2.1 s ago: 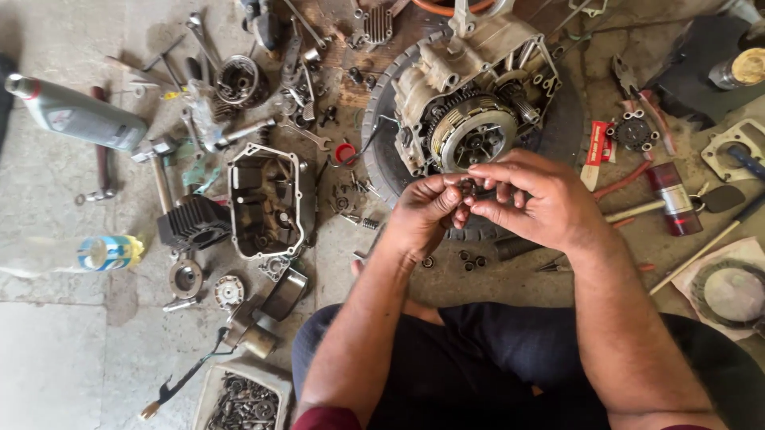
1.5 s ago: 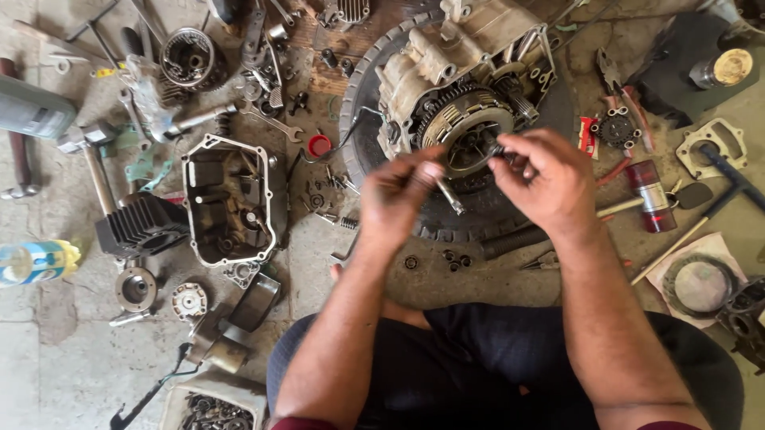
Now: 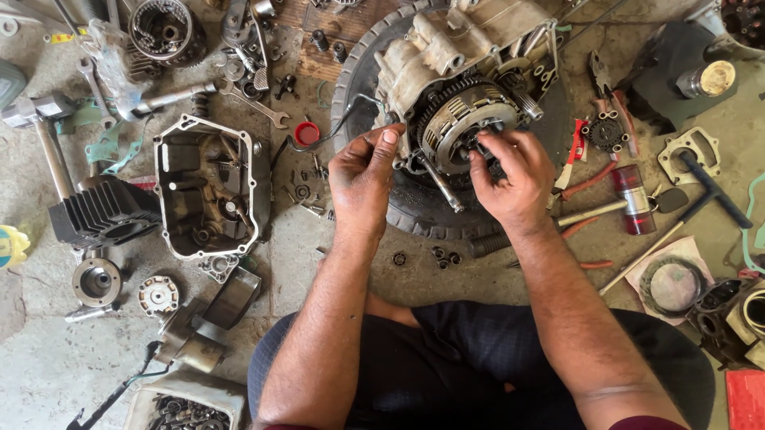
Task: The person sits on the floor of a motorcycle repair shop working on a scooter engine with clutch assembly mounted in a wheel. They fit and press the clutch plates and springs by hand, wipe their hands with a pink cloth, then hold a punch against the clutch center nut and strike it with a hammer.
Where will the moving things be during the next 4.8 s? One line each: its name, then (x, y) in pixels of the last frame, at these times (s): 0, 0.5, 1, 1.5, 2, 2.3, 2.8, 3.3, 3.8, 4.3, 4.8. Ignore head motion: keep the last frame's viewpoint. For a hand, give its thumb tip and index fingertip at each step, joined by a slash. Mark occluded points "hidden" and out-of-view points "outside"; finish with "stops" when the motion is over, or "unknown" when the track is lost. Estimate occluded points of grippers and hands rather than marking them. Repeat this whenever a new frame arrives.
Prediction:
right hand: (471, 151)/(483, 135) (475, 150)/(492, 140) (495, 156)/(488, 136) (493, 155)/(487, 137) (488, 154)/(485, 138) stops

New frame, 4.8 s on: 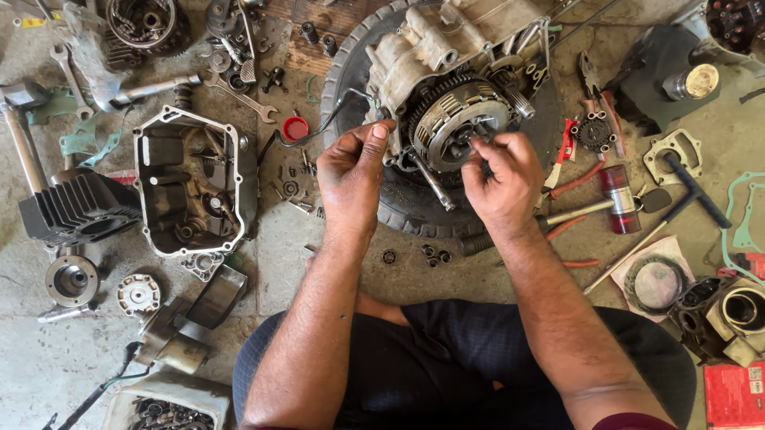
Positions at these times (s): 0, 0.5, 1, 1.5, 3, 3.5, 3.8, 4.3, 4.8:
small dark metal clutch nut: (471, 140) (470, 137) (468, 137) (470, 138) (478, 139) (482, 140) (481, 138) (486, 133) hidden
left hand: (382, 129)/(391, 128) (388, 132)/(396, 128) (392, 135)/(398, 131) (391, 135)/(399, 130) (428, 148)/(419, 135) (448, 159)/(487, 114) (453, 162)/(478, 109) (456, 160)/(479, 105) (456, 182)/(451, 123)
right hand: (477, 150)/(476, 140) (473, 146)/(478, 132) (459, 145)/(478, 135) (464, 147)/(482, 142) (471, 148)/(483, 137) (479, 147)/(486, 136) (477, 144)/(486, 135) (478, 139)/(490, 132) (528, 166)/(543, 146)

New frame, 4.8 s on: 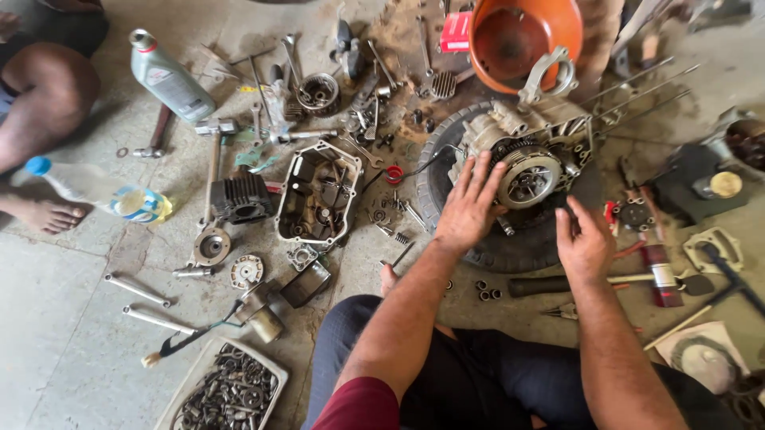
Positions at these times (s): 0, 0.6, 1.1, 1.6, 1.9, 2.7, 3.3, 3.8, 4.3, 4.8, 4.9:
pink cloth rag: hidden hidden (266, 428) outside outside (396, 381) (425, 348) (478, 365) outside (408, 410) outside
left hand: (503, 211)/(504, 165) (326, 262)/(322, 247) unknown
right hand: (556, 213)/(568, 199) (747, 370)/(762, 360) outside outside outside/(702, 411) (439, 329)/(377, 340) (508, 320)/(453, 316) (545, 365)/(464, 376) outside outside/(474, 373) outside/(452, 381)

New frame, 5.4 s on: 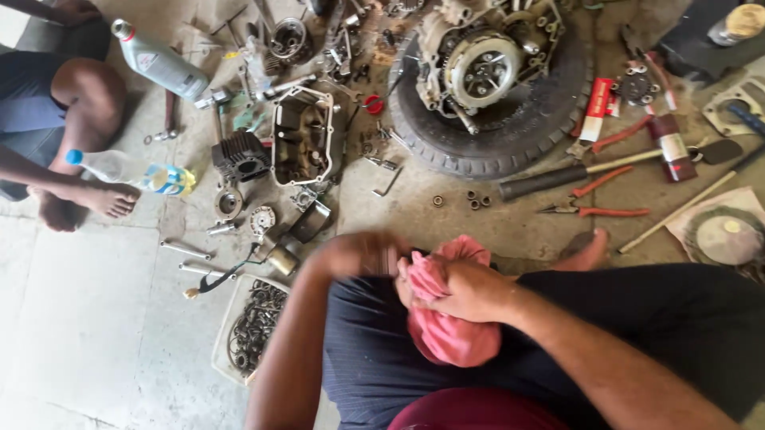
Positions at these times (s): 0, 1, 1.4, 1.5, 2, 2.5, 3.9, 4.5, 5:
pink cloth rag: (452, 305) (428, 311) (433, 315) (432, 313) (431, 311) (433, 304) (430, 320) (382, 274) (398, 277)
red plastic bottle cap: (374, 105) (377, 123) (379, 130) (381, 133) (378, 126) (383, 127) (227, 229) (220, 237) (225, 221)
left hand: (390, 250)/(401, 238) (389, 132)/(360, 125) (388, 142)/(375, 121) (390, 146)/(375, 124) (378, 140)/(365, 114) (371, 117)/(378, 109) (235, 230)/(221, 228) (226, 236)/(217, 238) (198, 166)/(179, 168)
right hand: (422, 307)/(416, 291) (414, 360)/(410, 355) (430, 366)/(430, 349) (432, 364)/(420, 351) (426, 364)/(409, 352) (428, 357)/(410, 349) (426, 360)/(415, 349) (303, 311)/(305, 303) unknown

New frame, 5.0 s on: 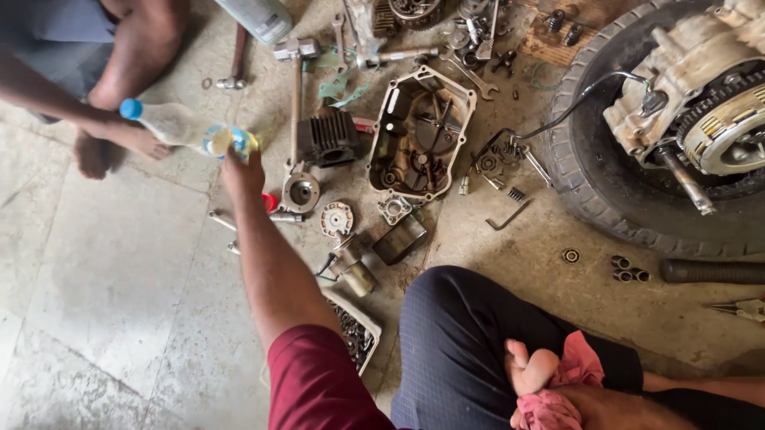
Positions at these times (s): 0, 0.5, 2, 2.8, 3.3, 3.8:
pink cloth rag: (558, 394) (545, 365) (517, 256) (514, 341) (413, 329) (469, 376)
left hand: (256, 147)/(232, 144) (289, 174)/(303, 152) (518, 298)/(517, 267) (530, 399)/(531, 361) unknown

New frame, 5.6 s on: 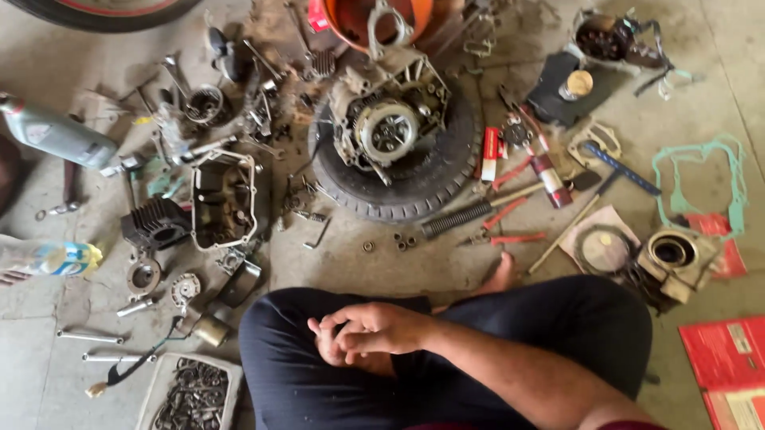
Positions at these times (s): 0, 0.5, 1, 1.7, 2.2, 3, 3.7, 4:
right hand: (346, 345)/(321, 333) (354, 358)/(345, 323) (391, 325)/(384, 288) (433, 251)/(444, 250) (418, 280)/(438, 278) (430, 226)/(431, 219) (441, 182)/(442, 180) (450, 181)/(451, 180)

